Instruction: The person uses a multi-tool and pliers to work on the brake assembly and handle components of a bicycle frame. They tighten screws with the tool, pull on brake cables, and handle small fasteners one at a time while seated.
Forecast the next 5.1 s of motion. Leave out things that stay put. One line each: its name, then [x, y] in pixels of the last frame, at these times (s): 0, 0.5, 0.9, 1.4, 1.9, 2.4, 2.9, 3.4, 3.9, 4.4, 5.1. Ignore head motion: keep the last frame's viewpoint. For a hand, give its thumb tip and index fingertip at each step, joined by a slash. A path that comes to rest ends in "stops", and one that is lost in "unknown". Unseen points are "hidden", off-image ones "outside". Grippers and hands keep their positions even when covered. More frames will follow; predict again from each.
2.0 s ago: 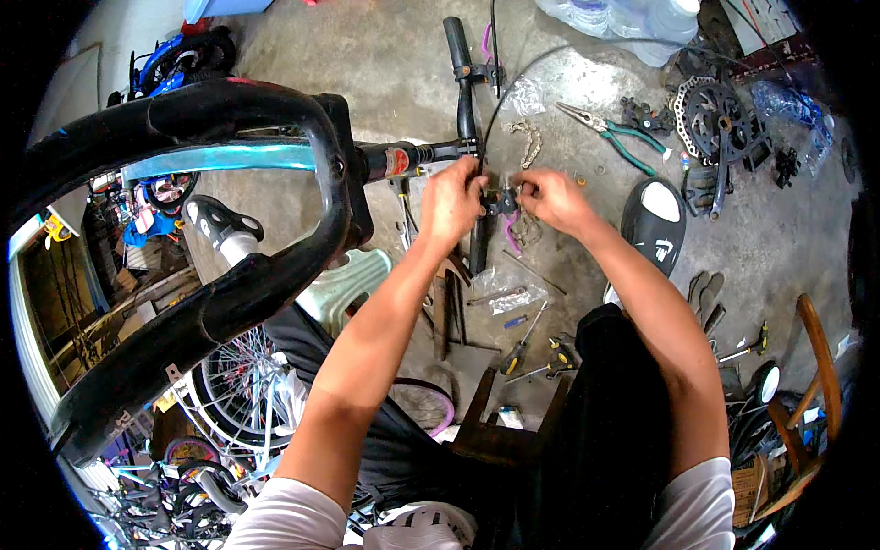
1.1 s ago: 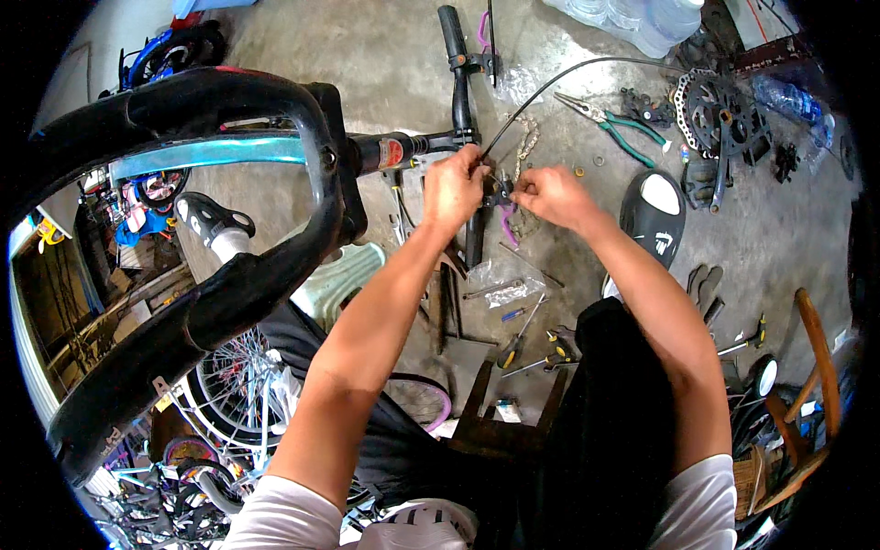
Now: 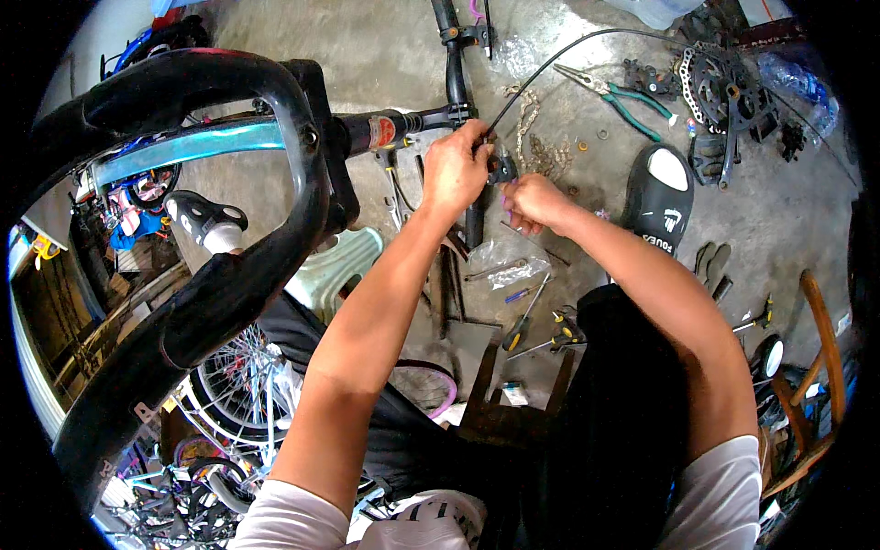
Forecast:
black brake cable: [612, 30] [613, 47] [616, 42] [610, 39] [607, 43] [599, 24] [596, 40] [592, 21] [610, 93] [622, 59] [621, 32]
left hand: [488, 147]/[483, 132] [477, 163]/[475, 149] [481, 151]/[479, 138] [484, 170]/[477, 158] [490, 176]/[477, 164] [480, 160]/[467, 158] [491, 186]/[475, 180] [486, 165]/[476, 152] [488, 176]/[489, 165] [484, 162]/[478, 156] [495, 135]/[490, 134]
right hand: [500, 187]/[507, 210] [504, 196]/[519, 211] [506, 192]/[520, 198] [508, 192]/[523, 198] [506, 194]/[525, 202] [506, 196]/[517, 205] [508, 192]/[522, 199] stops

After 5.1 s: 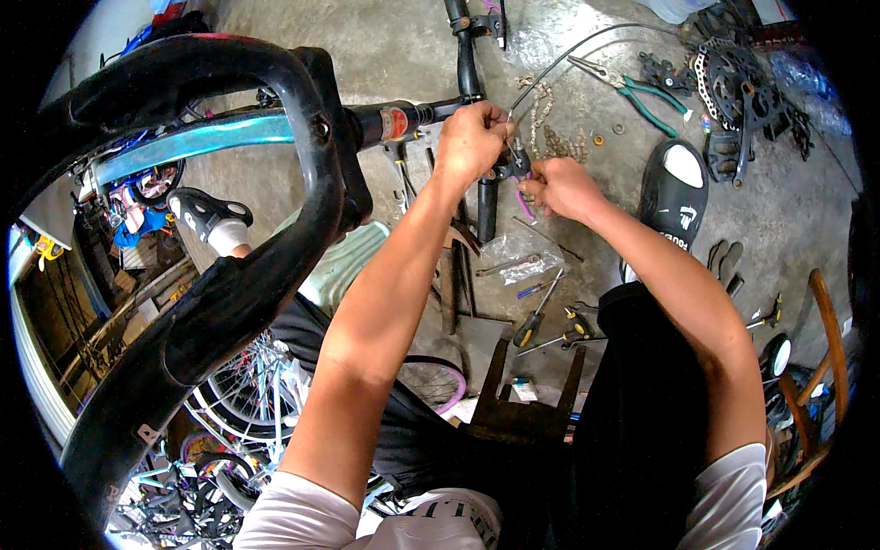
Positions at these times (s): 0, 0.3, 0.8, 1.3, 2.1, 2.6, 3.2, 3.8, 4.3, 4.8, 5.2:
black brake cable: [635, 25] [650, 27] [727, 152] [742, 127] stops
left hand: [508, 126]/[503, 126] [511, 129]/[505, 127] [533, 260]/[530, 249] [489, 189]/[466, 179] [497, 193]/[476, 182] [498, 195]/[476, 185] [498, 204]/[474, 199] [494, 214]/[470, 196] [523, 204]/[471, 196] [501, 221]/[468, 199] [505, 214]/[475, 202]
right hand: [521, 186]/[538, 193] [533, 170]/[540, 172] [753, 141]/[741, 116] [780, 174]/[783, 158] [513, 169]/[515, 168] [514, 170]/[515, 169] [523, 154]/[528, 172] [536, 169]/[530, 177] [559, 178]/[541, 164] [565, 141]/[564, 131] [557, 152]/[557, 144]

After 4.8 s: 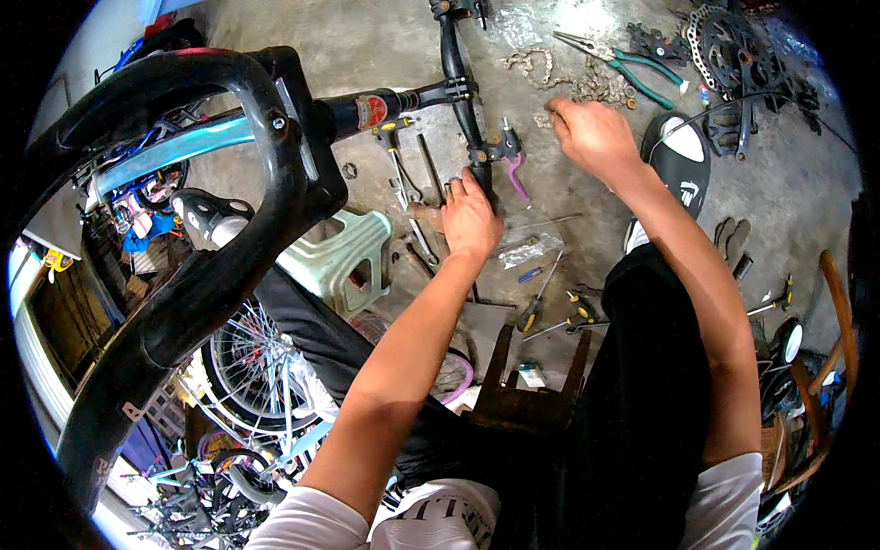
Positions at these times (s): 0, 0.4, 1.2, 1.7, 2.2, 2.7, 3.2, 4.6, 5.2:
purple brake lever with black clamp: [509, 146] [506, 146] [506, 145] [492, 149] [497, 151] [490, 149] [458, 156] [451, 155] [447, 151]
yellow and black T-handle hex key: [572, 320] [572, 320] [572, 320] [572, 320] [572, 320] [572, 320] [572, 320] [566, 293] [571, 214]
left hand: [498, 204]/[463, 183] [502, 197]/[471, 186] [486, 181]/[466, 177] [485, 178]/[467, 178] [500, 164]/[469, 161] [500, 152]/[466, 163] [465, 162]/[449, 168] [448, 135]/[448, 143] [466, 131]/[461, 140]
right hand: [556, 118]/[555, 108] [549, 130]/[550, 122] [497, 142]/[525, 150] [494, 155]/[515, 164] [537, 122]/[549, 129] [539, 134]/[546, 133] [660, 110]/[647, 97] [580, 275]/[579, 260] [594, 203]/[601, 191]

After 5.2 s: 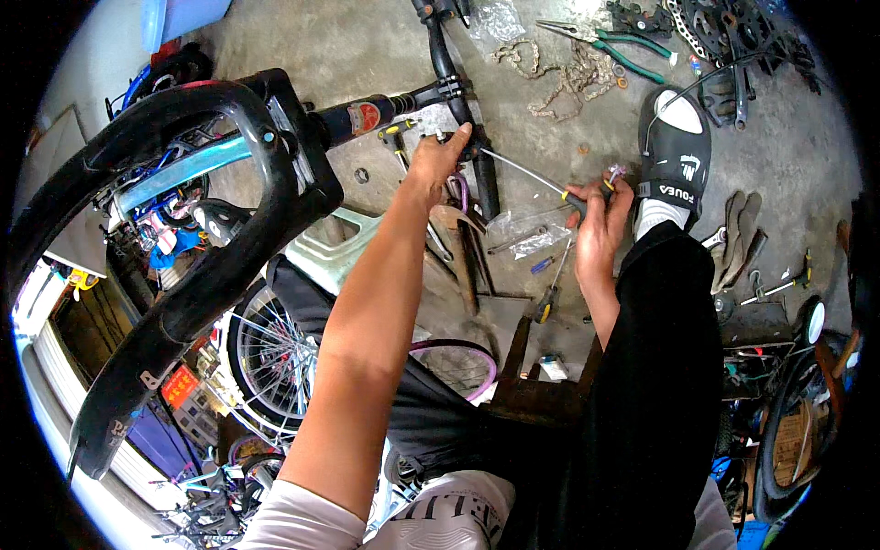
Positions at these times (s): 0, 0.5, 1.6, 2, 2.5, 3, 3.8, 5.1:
yellow and black T-handle hex key: [573, 199] [561, 185] [576, 283] [592, 279] stops
yellow and black T-handle hex key: [393, 140] [393, 140] [410, 187] [403, 238] [563, 159] [579, 159] [561, 182] [557, 171]
left hand: [467, 128]/[464, 137] [468, 128]/[464, 139] [406, 182]/[397, 187] [402, 248]/[396, 233] [440, 155]/[441, 154] [442, 152]/[446, 151] [461, 164]/[456, 156] [452, 162]/[444, 162]
right hand: [597, 188]/[604, 175] [589, 176]/[580, 169] [575, 269]/[569, 244] [529, 214]/[540, 188] [571, 154]/[572, 160] [588, 155]/[592, 160] [543, 189]/[567, 178] [562, 168]/[600, 104]

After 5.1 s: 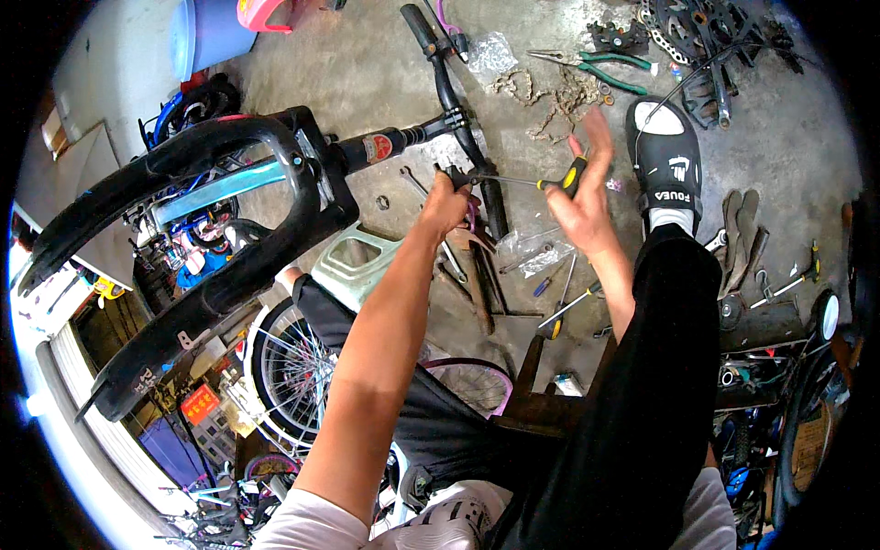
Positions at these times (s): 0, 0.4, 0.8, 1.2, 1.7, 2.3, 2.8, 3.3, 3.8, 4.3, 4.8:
yellow and black T-handle hex key: [550, 186] [550, 184] [568, 167] [563, 164] [548, 157] [560, 175] [548, 153] [541, 197] [556, 183] [554, 157] [557, 191]
left hand: [465, 187]/[458, 187] [471, 188]/[471, 183] stops
right hand: [556, 183]/[586, 121] [541, 190]/[546, 159] [573, 181]/[573, 147] [571, 182]/[568, 164] [587, 177]/[577, 148] [577, 182]/[565, 150] [562, 193]/[558, 178] [596, 198]/[572, 162] [569, 196]/[566, 155] [586, 206]/[565, 168] [597, 205]/[573, 169]

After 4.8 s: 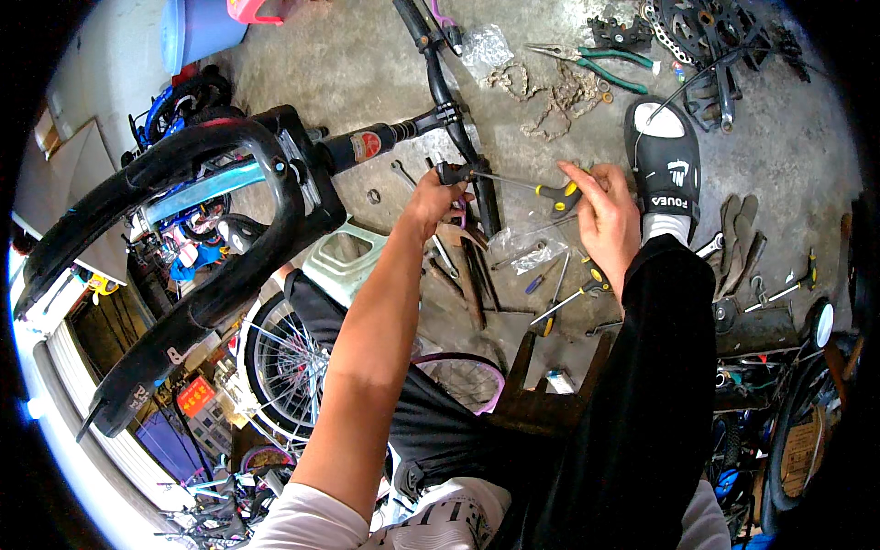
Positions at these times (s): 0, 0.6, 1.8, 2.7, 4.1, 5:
yellow and black T-handle hex key: [550, 192] [555, 168] [558, 198] [543, 211] [588, 200] [588, 200]
left hand: [465, 186]/[466, 177] [466, 185]/[465, 178] [464, 186]/[466, 178] [463, 186]/[465, 177] [447, 232]/[434, 212] [493, 298]/[491, 274]
right hand: [591, 207]/[567, 170] [578, 206]/[559, 183] [576, 223]/[561, 193] [554, 228]/[545, 206] [631, 331]/[628, 317] [211, 380]/[144, 262]

